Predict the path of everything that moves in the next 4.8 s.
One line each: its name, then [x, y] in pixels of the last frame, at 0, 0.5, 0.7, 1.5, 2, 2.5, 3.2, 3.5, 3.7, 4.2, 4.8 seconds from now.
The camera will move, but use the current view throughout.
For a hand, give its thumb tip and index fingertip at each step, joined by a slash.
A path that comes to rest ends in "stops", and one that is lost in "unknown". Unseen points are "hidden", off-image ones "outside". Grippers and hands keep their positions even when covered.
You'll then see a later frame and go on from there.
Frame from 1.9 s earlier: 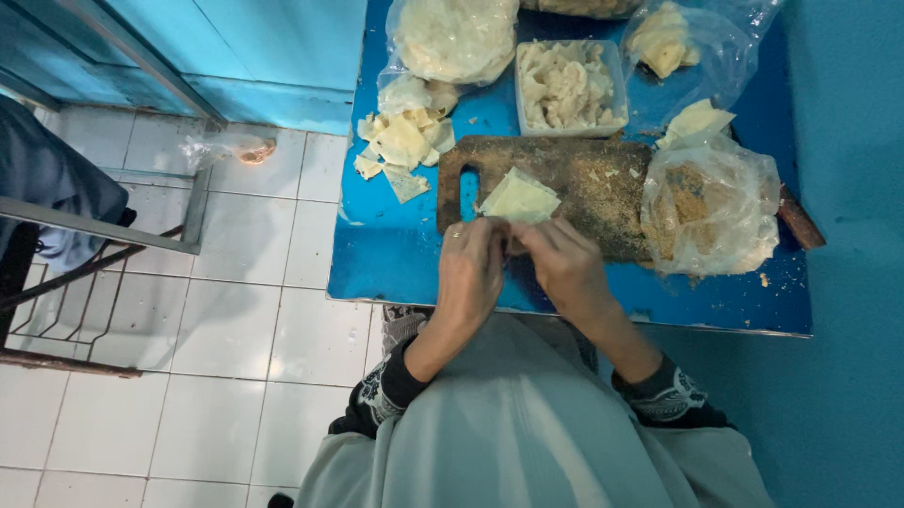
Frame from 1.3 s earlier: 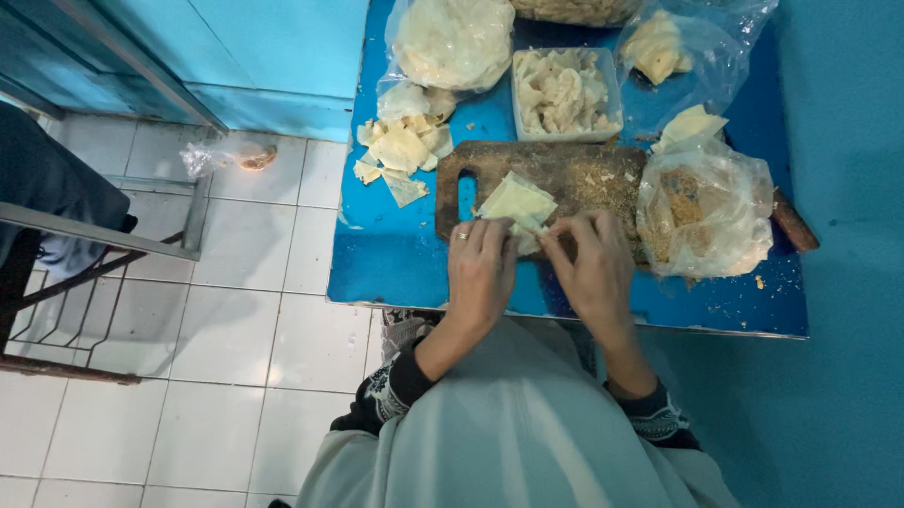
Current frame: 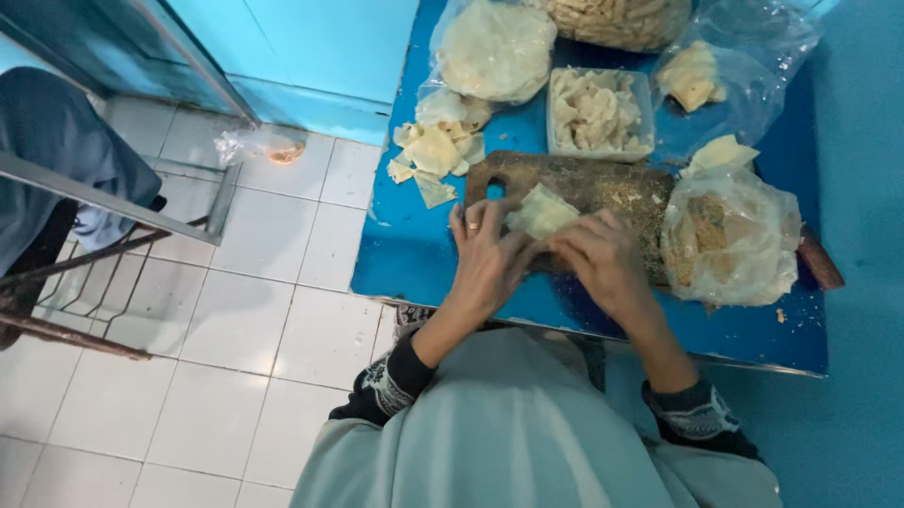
pale pastry wrapper: [540, 234] [538, 230] [540, 230] [535, 226] [538, 222] [529, 215] [557, 222] [592, 185] [551, 225] [540, 252] [531, 257]
left hand: [535, 251]/[526, 243] [531, 250]/[524, 245] [531, 262]/[524, 248] [533, 242]/[529, 230] [524, 240]/[525, 229] [513, 233]/[514, 206] [520, 232]/[517, 207] [529, 230]/[525, 213] [536, 247]/[527, 220] [520, 256]/[517, 247] [524, 256]/[517, 250]
right hand: [556, 249]/[556, 240] [558, 241]/[553, 225] [591, 218]/[592, 170] [548, 241]/[555, 233] [549, 239]/[554, 229] [541, 206]/[545, 193] [576, 233]/[581, 221] [606, 196]/[597, 182] [569, 229]/[563, 221] [554, 254]/[556, 229] [540, 261]/[551, 251]

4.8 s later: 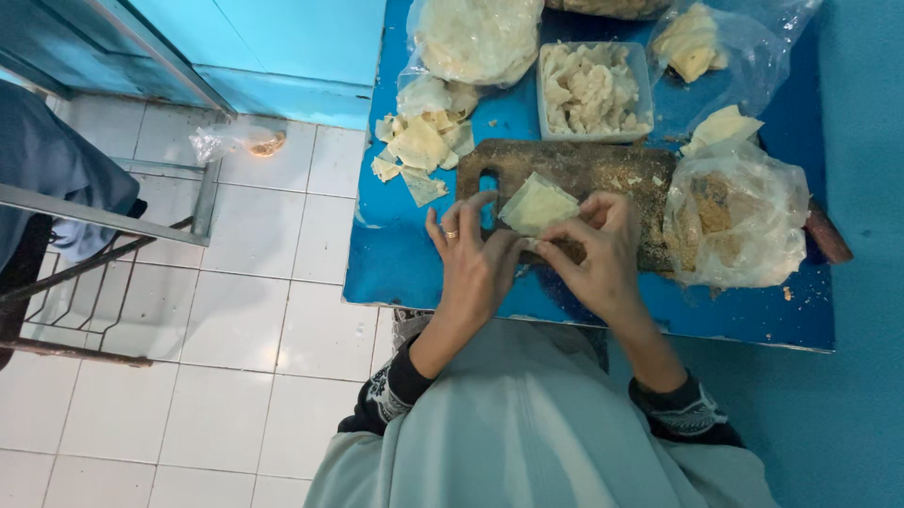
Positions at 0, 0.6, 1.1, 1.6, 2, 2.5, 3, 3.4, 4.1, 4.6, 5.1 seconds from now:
pale pastry wrapper: [528, 244] [538, 241] [588, 194] hidden hidden hidden hidden hidden hidden hidden hidden
pale pastry wrapper: [537, 205] [537, 205] [537, 205] [537, 205] [553, 205] [598, 198] [533, 228] [542, 233] [536, 228] stops
left hand: [521, 244]/[513, 238] [522, 238]/[511, 235] [509, 219]/[497, 196] [515, 207]/[509, 199] [527, 193]/[529, 167] [563, 190]/[563, 177] [507, 232]/[511, 219] [516, 234]/[518, 220] [527, 247]/[526, 237] [523, 241]/[520, 230] [521, 239]/[514, 231]
right hand: [538, 248]/[549, 236] [548, 240]/[555, 218] [604, 194]/[600, 176] outside [689, 194]/[695, 179] [693, 217]/[706, 201] [542, 233]/[537, 217] [567, 233]/[581, 216] [557, 237]/[556, 226] [547, 246]/[549, 231] [540, 233]/[546, 222]

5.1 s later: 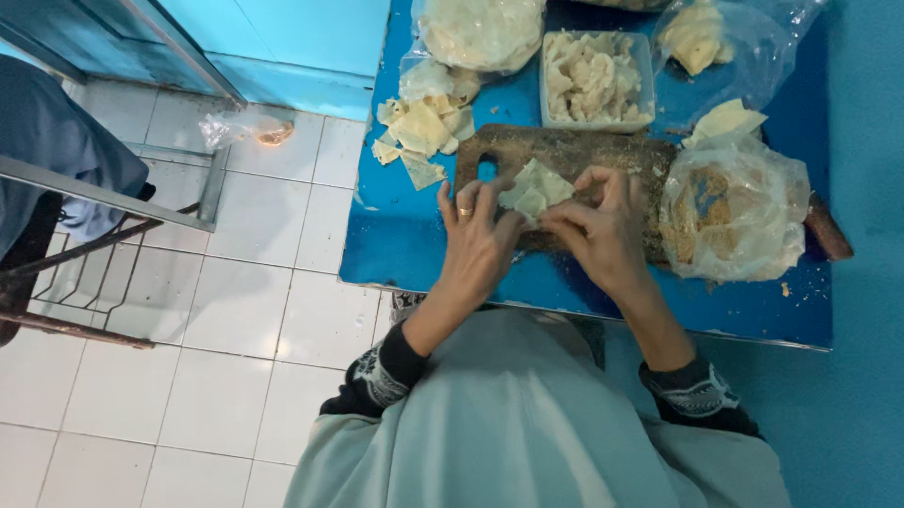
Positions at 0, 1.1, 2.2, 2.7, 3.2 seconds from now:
pale pastry wrapper: [531, 210] [531, 213] [531, 197] [576, 156] hidden
left hand: [520, 231]/[514, 221] [518, 216]/[512, 212] [505, 208]/[504, 199] [494, 198]/[497, 187] [498, 196]/[488, 175]
right hand: [541, 225]/[547, 214] [539, 211]/[551, 208] [534, 158]/[559, 152] [590, 152]/[591, 144] unknown

